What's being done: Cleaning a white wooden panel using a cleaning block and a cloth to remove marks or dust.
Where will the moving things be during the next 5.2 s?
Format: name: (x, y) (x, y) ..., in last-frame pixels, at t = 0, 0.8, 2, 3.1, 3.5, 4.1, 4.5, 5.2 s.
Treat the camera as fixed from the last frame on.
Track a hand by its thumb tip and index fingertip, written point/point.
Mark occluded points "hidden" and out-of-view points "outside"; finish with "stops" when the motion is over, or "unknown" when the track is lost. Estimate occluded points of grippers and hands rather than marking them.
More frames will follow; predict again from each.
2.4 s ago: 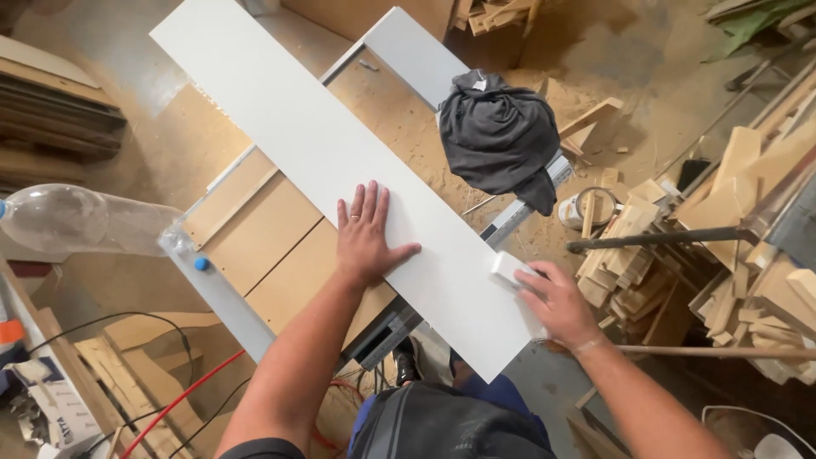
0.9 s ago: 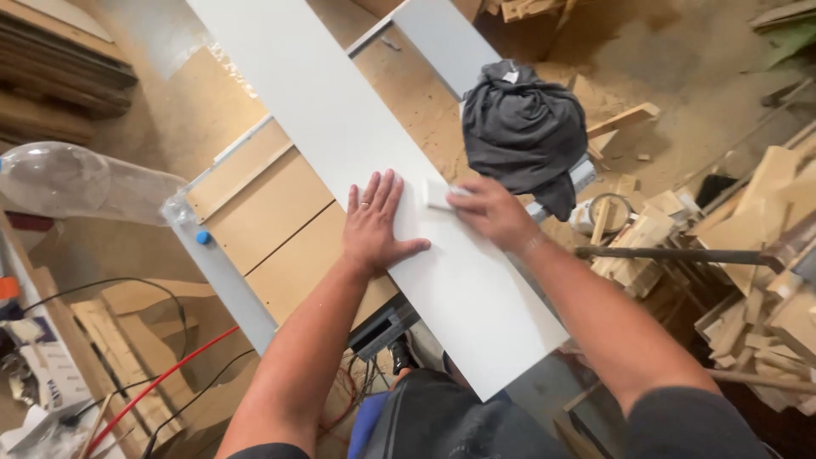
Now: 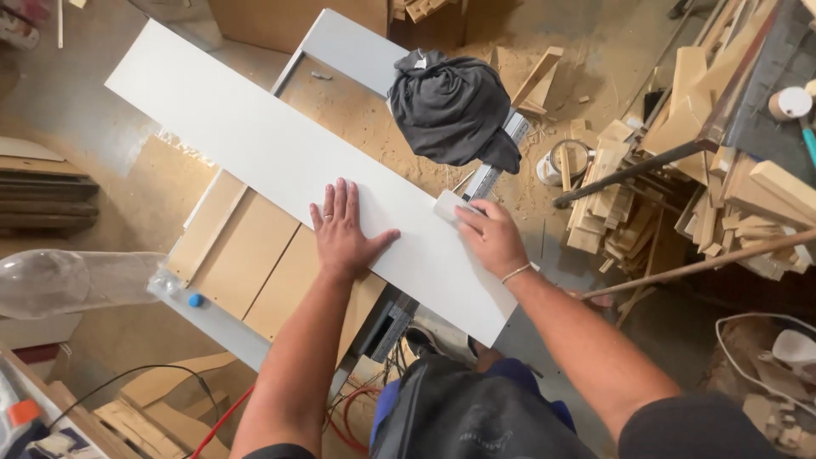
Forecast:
long white wooden panel: (321, 179) (321, 179) (400, 228) (436, 248) stops
small white cleaning block: (458, 210) (306, 106) (493, 224) (513, 225) (339, 139) (308, 98) (259, 100) (259, 102)
left hand: (399, 232)/(354, 185) (396, 236)/(358, 185) (450, 330)/(461, 287) (345, 213)/(311, 177) stops
right hand: (461, 225)/(456, 211) (314, 119)/(305, 105) (488, 222)/(490, 205) (513, 236)/(514, 219) (339, 151)/(340, 135) (307, 94)/(298, 74) (275, 108)/(254, 98) (277, 108)/(258, 100)

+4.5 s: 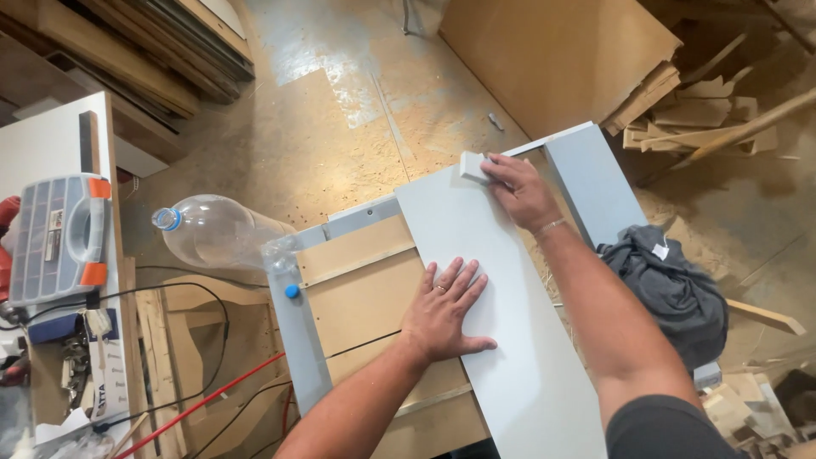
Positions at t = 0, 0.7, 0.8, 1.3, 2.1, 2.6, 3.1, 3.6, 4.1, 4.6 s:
small white cleaning block: (483, 168) (485, 174) (471, 147) (520, 254) (544, 290) (590, 373) outside (528, 252) (520, 225) outside
left hand: (497, 344)/(485, 280) (499, 343)/(485, 279) (498, 346)/(485, 280) (500, 345)/(487, 279) (500, 340)/(485, 275) (500, 337)/(482, 272) (499, 337)/(486, 272) (503, 345)/(487, 275) (506, 343)/(489, 275) (513, 353)/(499, 286)
right hand: (490, 184)/(481, 165) (496, 190)/(486, 172) (483, 161)/(472, 144) (534, 270)/(524, 255) (558, 310)/(549, 290) (601, 397)/(593, 376) outside (531, 268)/(530, 249) (522, 241)/(522, 220) outside

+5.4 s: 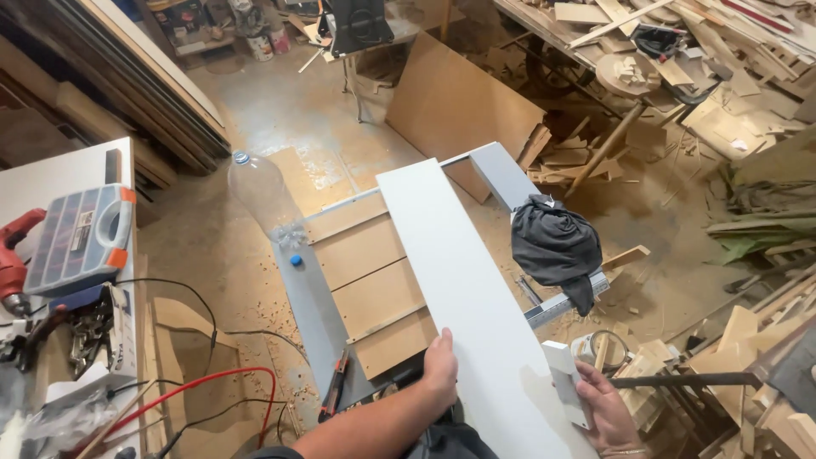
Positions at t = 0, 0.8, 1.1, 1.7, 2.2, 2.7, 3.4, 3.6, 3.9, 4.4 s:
long white wooden panel: (478, 312) (555, 208) (453, 266) (328, 360) (296, 310) (327, 302) (320, 294) stops
small white cleaning block: (567, 382) (806, 457) (738, 449) (617, 335) (539, 262) (483, 242) (480, 232) (457, 199) (469, 219) (462, 204)
left hand: (443, 330)/(453, 336) (502, 142)/(501, 177) (417, 210)/(394, 245) (364, 287)/(344, 316) (319, 260)/(309, 280) (306, 270)/(285, 283) (486, 255)/(452, 222) stops
right hand: (577, 384)/(574, 365) outside/(801, 430) (755, 454)/(755, 432) (620, 334)/(616, 320) (536, 260)/(540, 249) (486, 246)/(483, 239) (488, 244)/(485, 231) (463, 215)/(462, 204) (475, 226)/(472, 216) (468, 216)/(466, 208)

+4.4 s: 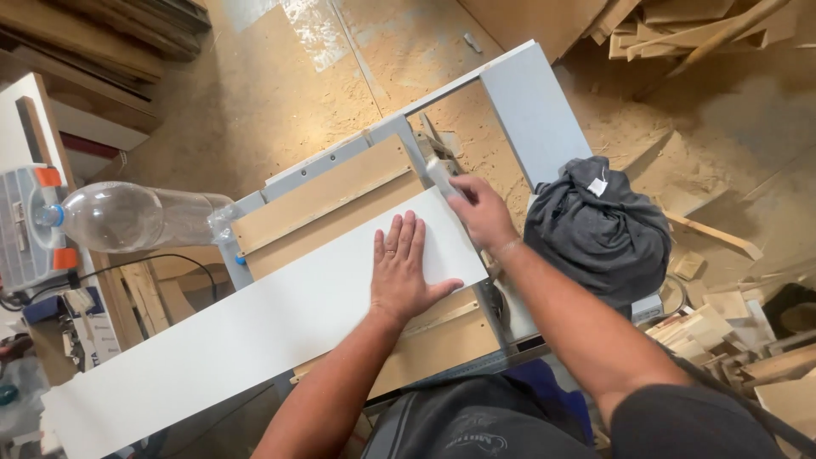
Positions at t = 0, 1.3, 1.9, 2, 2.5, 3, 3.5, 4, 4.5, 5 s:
long white wooden panel: (255, 331) (246, 349) (94, 366) (94, 317) (370, 204) (402, 196) (379, 190) (377, 170) stops
small white cleaning block: (447, 184) (447, 246) (505, 334) (530, 368) (520, 429) (479, 422) (522, 395) (456, 227) (489, 288) (512, 307)
left hand: (462, 282)/(422, 222) (228, 360)/(191, 395) (17, 454)/(40, 392) (17, 395)/(43, 355) (315, 162)/(318, 194) (403, 248)/(366, 214) (474, 357)/(452, 276) (479, 353)/(454, 267) stops
right hand: (453, 205)/(454, 187) (447, 254)/(450, 234) (509, 338)/(508, 319) (537, 369)/(534, 347) (524, 433)/(527, 413) (480, 427)/(482, 408) (515, 416)/(525, 397) (463, 244)/(463, 230) (491, 307)/(492, 293) (514, 327)/(518, 315)

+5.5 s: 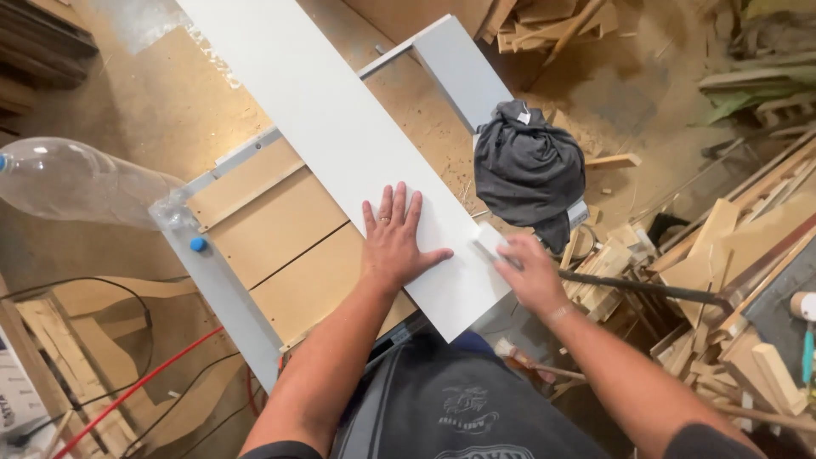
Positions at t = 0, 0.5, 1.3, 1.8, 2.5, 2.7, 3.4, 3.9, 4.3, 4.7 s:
long white wooden panel: (334, 121) (334, 121) (334, 121) (334, 121) (334, 121) (339, 137) (434, 248) (443, 232) (427, 215) (427, 215)
small white cleaning block: (495, 249) (391, 132) (386, 132) (363, 97) (518, 307) (477, 300) (579, 396) (517, 272) (400, 111) (478, 224)
left hand: (454, 252)/(418, 194) (459, 247)/(410, 192) (449, 254)/(407, 191) (452, 250)/(404, 200) (452, 247)/(408, 188) (452, 250)/(411, 194) (419, 230)/(388, 182) (440, 219)/(412, 165) (441, 219)/(405, 167) (435, 218)/(401, 166)
right hand: (495, 262)/(497, 249) (401, 145)/(399, 138) (403, 149)/(395, 138) (372, 111)/(368, 105) (520, 312)/(509, 300) (481, 305)/(477, 287) (586, 399)/(581, 388) (525, 291)/(519, 277) (406, 127)/(403, 115) (486, 234)/(479, 225)

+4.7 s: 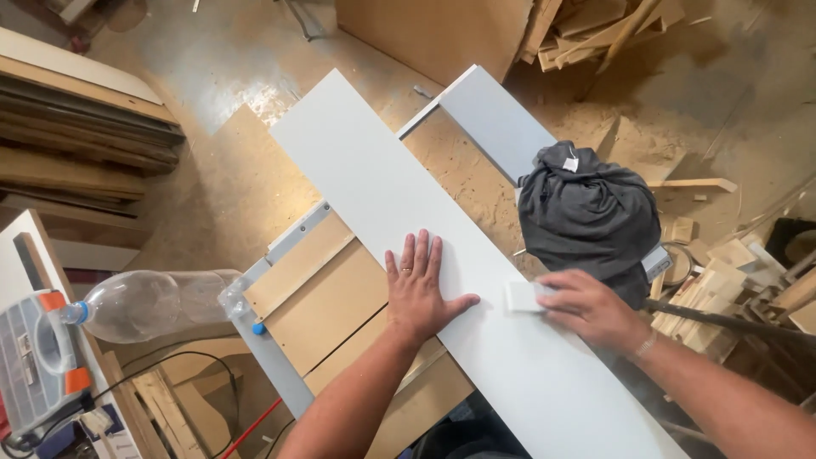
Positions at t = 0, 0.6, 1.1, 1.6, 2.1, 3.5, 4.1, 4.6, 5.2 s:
long white wooden panel: (469, 287) (469, 287) (469, 287) (469, 287) (469, 287) (520, 359) (545, 388) (523, 370) (523, 370)
small white cleaning block: (529, 297) (553, 304) (467, 230) (416, 173) (465, 233) (663, 444) (573, 302) (408, 157) (420, 173)
left hand: (479, 298)/(440, 242) (475, 294)/(434, 235) (477, 301)/(438, 241) (476, 297)/(438, 241) (478, 298)/(439, 241) (441, 262)/(411, 212) (457, 271)/(424, 223) (459, 268)/(416, 211) (452, 265)/(412, 211)
right hand: (540, 308)/(531, 298) (567, 324)/(558, 309) (471, 244)/(472, 233) (426, 186)/(421, 178) (479, 246)/(471, 236) (680, 452)/(664, 434) (584, 326)/(575, 304) (416, 170)/(409, 158) (431, 187)/(423, 172)

